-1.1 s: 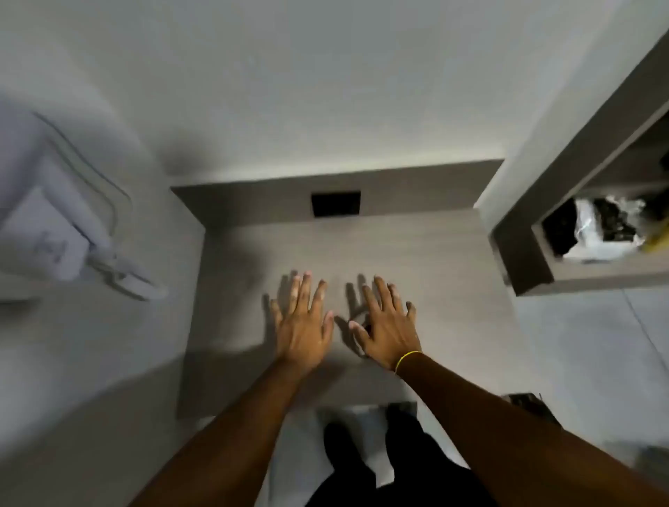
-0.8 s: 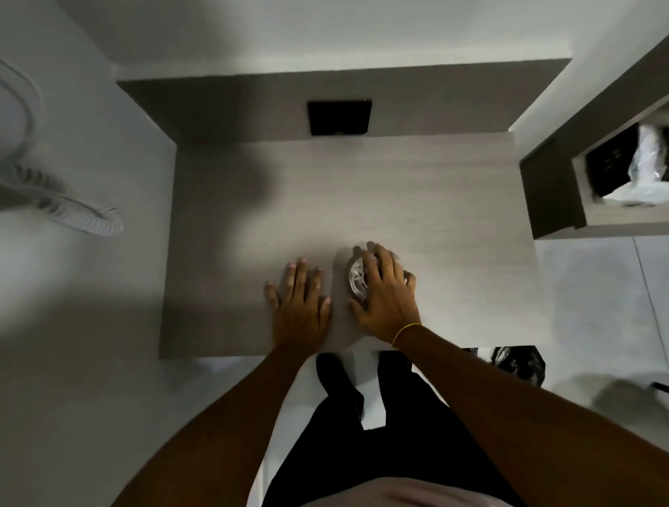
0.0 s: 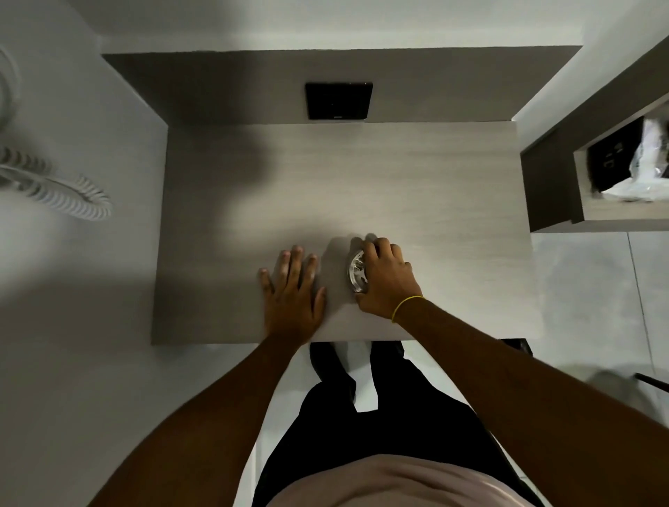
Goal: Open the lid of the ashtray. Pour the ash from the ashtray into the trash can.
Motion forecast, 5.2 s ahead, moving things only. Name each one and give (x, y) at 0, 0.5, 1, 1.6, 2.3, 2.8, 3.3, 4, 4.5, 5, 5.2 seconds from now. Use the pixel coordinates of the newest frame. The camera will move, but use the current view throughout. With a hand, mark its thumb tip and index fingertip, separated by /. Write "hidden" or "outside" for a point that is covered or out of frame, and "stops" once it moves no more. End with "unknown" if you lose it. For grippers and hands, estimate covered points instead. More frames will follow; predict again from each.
metal ashtray lid with center hole: (366, 272) (369, 272) (445, 271) (442, 274) (456, 280) stops
round metal ashtray bowl: hidden hidden (374, 271) (374, 271) (395, 265) (603, 336) (554, 379) (498, 344) stops
left hand: (321, 287)/(309, 256) (322, 287)/(308, 256) (319, 287)/(308, 256) (318, 287)/(308, 256) (331, 270)/(319, 241) (560, 306)/(577, 275) (514, 373)/(528, 354) (466, 356)/(482, 339) (463, 354)/(481, 338) (462, 357)/(484, 341) (463, 358)/(485, 342)
right hand: (359, 303)/(367, 249) (364, 304)/(371, 249) (423, 292)/(456, 248) (422, 285)/(451, 253) (421, 271)/(414, 262) (620, 366)/(627, 355) (559, 398)/(578, 392) (499, 354)/(511, 335) (495, 356)/(505, 336) (493, 355)/(506, 336) (494, 352)/(510, 331)

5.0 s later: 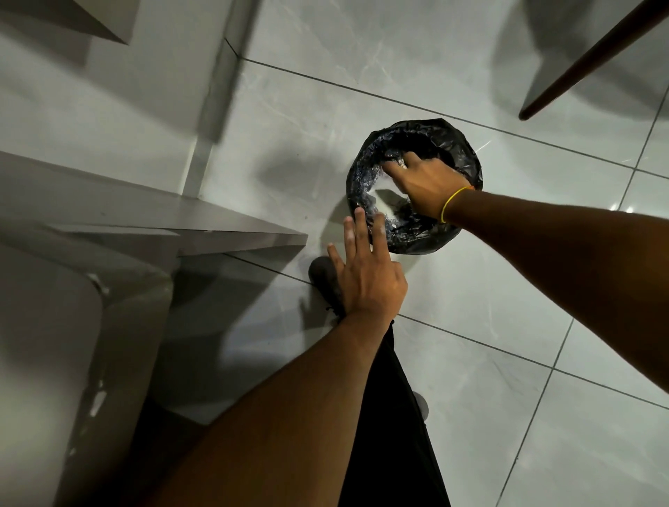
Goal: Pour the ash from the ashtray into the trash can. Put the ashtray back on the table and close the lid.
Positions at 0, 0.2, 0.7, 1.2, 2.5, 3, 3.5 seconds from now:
round metal ashtray bowl: (398, 178) (397, 175) (401, 174) (477, 95) outside outside outside
left hand: (390, 262)/(374, 213) (392, 261)/(376, 211) (391, 254)/(376, 199) (470, 134)/outside outside outside outside
right hand: (414, 191)/(387, 158) (410, 188)/(381, 149) (413, 186)/(393, 148) (530, 115)/(516, 69) outside outside unknown

